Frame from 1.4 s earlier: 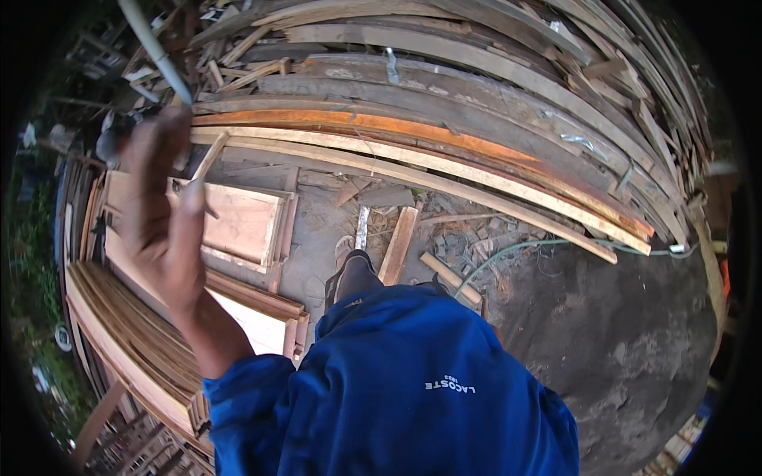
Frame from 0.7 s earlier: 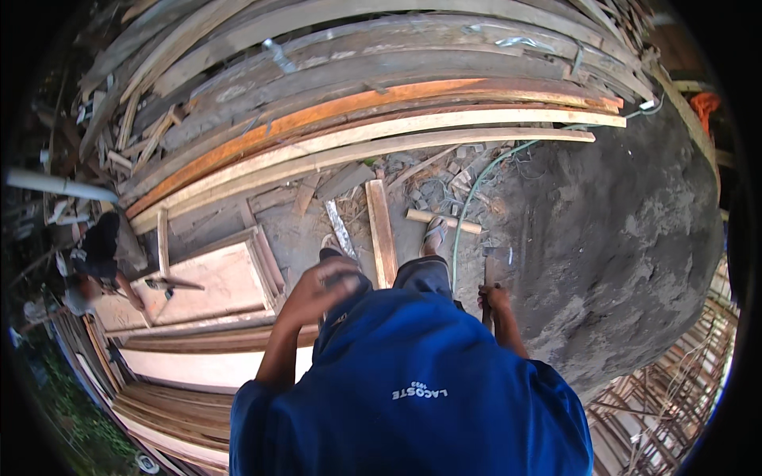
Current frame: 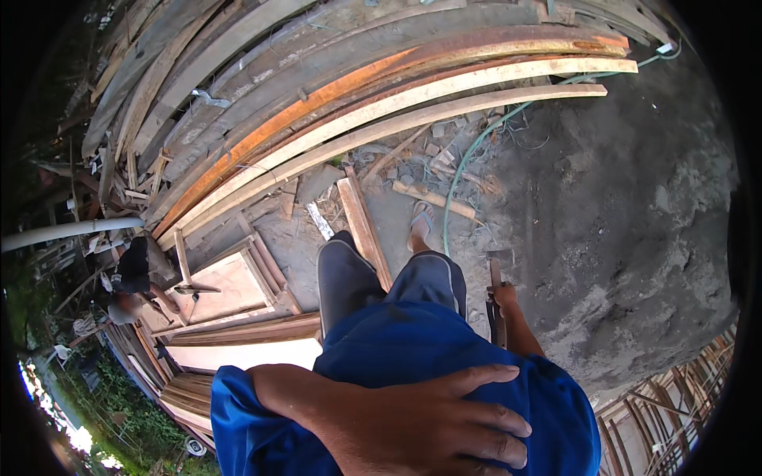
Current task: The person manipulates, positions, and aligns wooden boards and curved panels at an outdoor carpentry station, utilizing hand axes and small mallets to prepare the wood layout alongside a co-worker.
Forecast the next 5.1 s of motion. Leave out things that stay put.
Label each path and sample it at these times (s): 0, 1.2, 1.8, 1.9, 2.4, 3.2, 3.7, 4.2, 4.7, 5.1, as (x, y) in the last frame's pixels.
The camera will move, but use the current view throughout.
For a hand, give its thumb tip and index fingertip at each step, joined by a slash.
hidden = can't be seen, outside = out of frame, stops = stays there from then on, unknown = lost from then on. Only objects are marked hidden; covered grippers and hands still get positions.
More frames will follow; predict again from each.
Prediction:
long pale wooden batten: (351, 119) (351, 119) (351, 119) (319, 158) (324, 158) (308, 178) (300, 146) (299, 158) (336, 156) (338, 129)
wooden-handled hand axe: (497, 286) (497, 237) (457, 139) (469, 112) (472, 112) (496, 154) (510, 155) (551, 121) (579, 137) (653, 115)
left hand: outside (363, 211)/(375, 188) (389, 273)/(385, 281) (397, 277)/(394, 284) (407, 239)/(408, 241) (265, 184)/(281, 180) (289, 138)/(303, 134) (465, 110)/(475, 96) (268, 184)/(283, 157) (274, 169)/(295, 116)
right hand: (486, 287)/(491, 287) (485, 235)/(489, 236) (478, 103)/(471, 114) (482, 87)/(472, 97) (484, 81)/(472, 86) (496, 98)/(490, 109) (516, 109)/(506, 119) (559, 84)/(540, 83) (585, 100)/(564, 97) unknown

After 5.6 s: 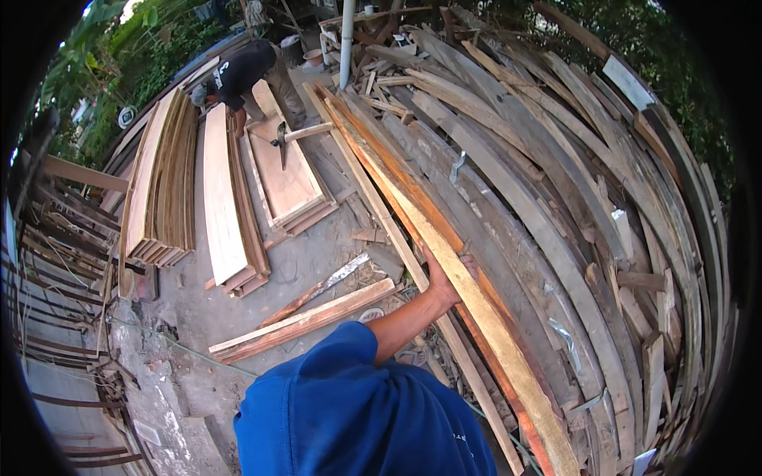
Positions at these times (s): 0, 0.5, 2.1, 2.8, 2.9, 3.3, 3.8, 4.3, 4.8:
long pale wooden batten: (452, 268) (464, 231) (444, 217) (325, 215) (307, 229) (283, 274) (257, 319) (219, 331) (174, 292)
wooden-handled hand axe: hidden hidden (531, 351) (314, 242) (308, 235) (297, 232) (252, 254) (190, 259) (146, 252)
left hand: (420, 239)/(456, 255) (417, 205)/(464, 223) (133, 262)/(133, 239) (131, 317)/(137, 307) (135, 333)/(141, 325) (167, 412)/(174, 402) outside/(216, 469) outside/(206, 471) (171, 469)/(168, 453)
right hand: (611, 456)/(620, 430) (628, 433)/(636, 400) (627, 372)/(616, 303) (329, 178)/(323, 169) (307, 188)/(308, 177) (288, 203)/(287, 195) (237, 226)/(234, 224) (172, 238)/(176, 234) (133, 233)/(135, 234)

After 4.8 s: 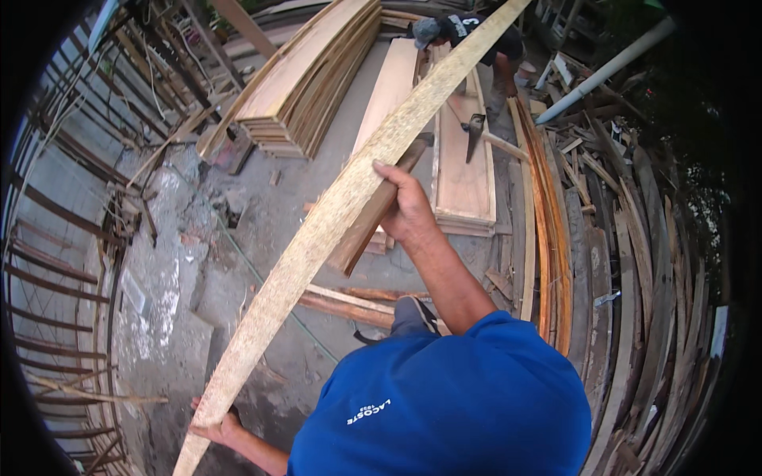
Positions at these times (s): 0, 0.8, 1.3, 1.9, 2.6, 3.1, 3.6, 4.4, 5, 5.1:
long pale wooden batten: (319, 232) (264, 145) (269, 144) (270, 119) (280, 97) (312, 68) (314, 50) (339, 45) (325, 46) (325, 50)
wooden-handled hand axe: (379, 205) (280, 120) (275, 126) (264, 130) (298, 108) (368, 99) (378, 92) (389, 64) (388, 48) (389, 51)
left hand: (188, 428)/(191, 403) (179, 340)/(173, 342) (207, 304)/(193, 307) (213, 249)/(207, 251) (230, 188)/(229, 193) (262, 142)/(257, 150) (276, 110)/(270, 116) (308, 86)/(300, 82) (301, 74)/(295, 73) (301, 76)/(297, 76)
right hand: (379, 161)/(366, 157) (278, 102)/(274, 106) (262, 119)/(265, 124) (255, 123)/(262, 126) (290, 107)/(295, 106) (359, 103)/(365, 102) (369, 96)/(376, 97) (381, 68)/(383, 69) (384, 51)/(387, 51) (386, 54)/(389, 55)

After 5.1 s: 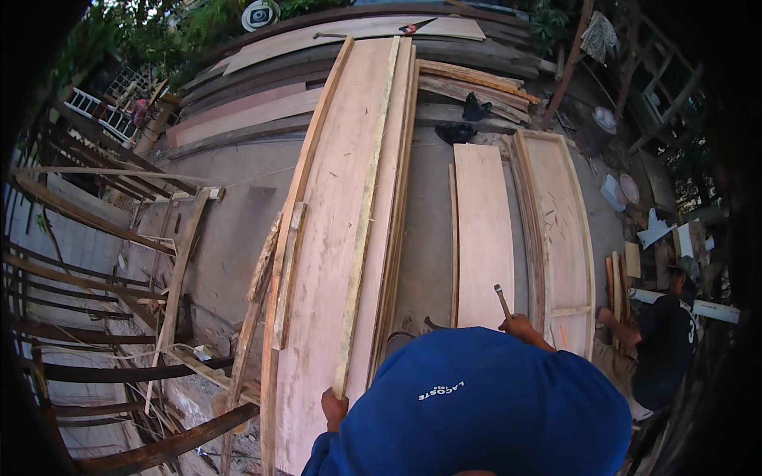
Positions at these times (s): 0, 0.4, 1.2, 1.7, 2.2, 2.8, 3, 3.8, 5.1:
long pale wooden batten: (358, 262) (363, 263) (366, 348) (367, 351) (364, 344) (376, 352) (377, 339) (384, 263) (396, 175)
wooden-handled hand axe: (506, 312) (500, 309) (448, 200) (403, 179) (392, 173) (411, 181) (421, 187) (416, 223) (503, 218)
left hand: (347, 394)/(337, 388) (347, 388)/(338, 382) (359, 379)/(352, 373) (358, 379)/(354, 376) (363, 374)/(355, 366) (369, 374)/(366, 369) (369, 380)/(362, 373) (376, 353)/(351, 339) (403, 187)/(385, 170)
right hand: (502, 327)/(506, 326) (499, 331)/(504, 333) (448, 212)/(455, 217) (384, 176)/(391, 180) (373, 174)/(381, 176) (391, 173)/(397, 178) (397, 181)/(398, 189) (399, 211)/(405, 219) (502, 226)/(512, 237)

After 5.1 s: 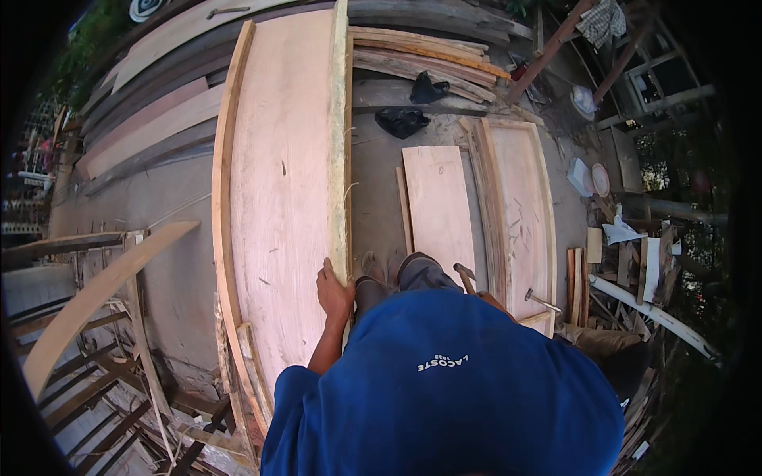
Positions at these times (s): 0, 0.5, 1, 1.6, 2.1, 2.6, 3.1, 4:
long pale wooden batten: (339, 262) (335, 191) (335, 136) (337, 130) (336, 107) (336, 63) stops
wooden-handled hand axe: (468, 283) (466, 222) (469, 176) (466, 135) (425, 81) (376, 32) (376, 47) hidden
left hand: (351, 280)/(325, 259) (349, 207)/(320, 188) (343, 150)/(319, 133) (344, 154)/(323, 140) (337, 127)/(318, 122) (288, 32)/(271, 33) (277, 32)/(258, 33) (289, 32)/(269, 34)
right hand: (467, 299)/(477, 302) (465, 239)/(472, 244) (474, 201)/(478, 207) (466, 157)/(470, 161) (431, 100)/(433, 103) (385, 52)/(385, 45) (390, 61)/(393, 58) (246, 21)/(242, 17)

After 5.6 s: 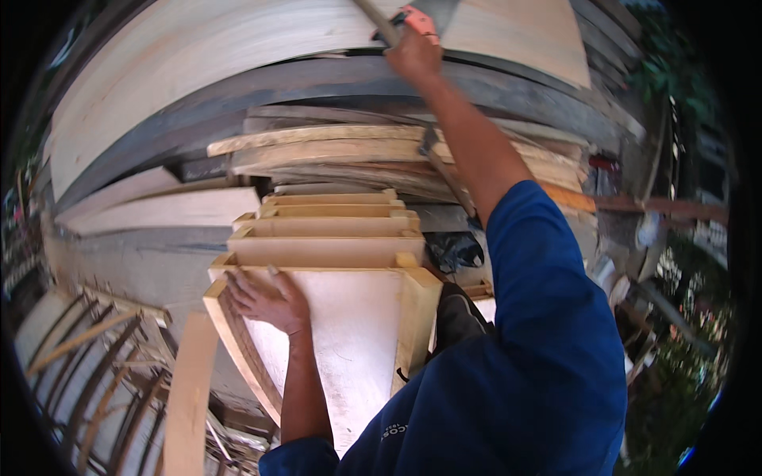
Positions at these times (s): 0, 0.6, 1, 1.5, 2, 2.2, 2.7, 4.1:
wooden-handled hammer: (379, 21) (530, 229) (526, 304) (506, 329) (494, 332) (490, 350) (468, 322) hidden
orange-handled hand saw: (426, 17) (565, 239) (540, 328) (481, 344) (473, 324) (473, 324) (473, 324) hidden
left hand: (275, 267)/(234, 267) (262, 259)/(224, 260) (238, 242)/(205, 244) (211, 248)/(192, 234) (216, 272)/(192, 254) (215, 270)/(192, 252) (223, 268)/(202, 257) (280, 267)/(240, 270)
right hand: (394, 49)/(402, 42) (511, 275)/(524, 270) (499, 332)/(505, 329) (478, 333)/(480, 334) (470, 334)/(470, 343) (468, 347)/(466, 355) (475, 313)/(476, 317) (434, 46)/(431, 58)

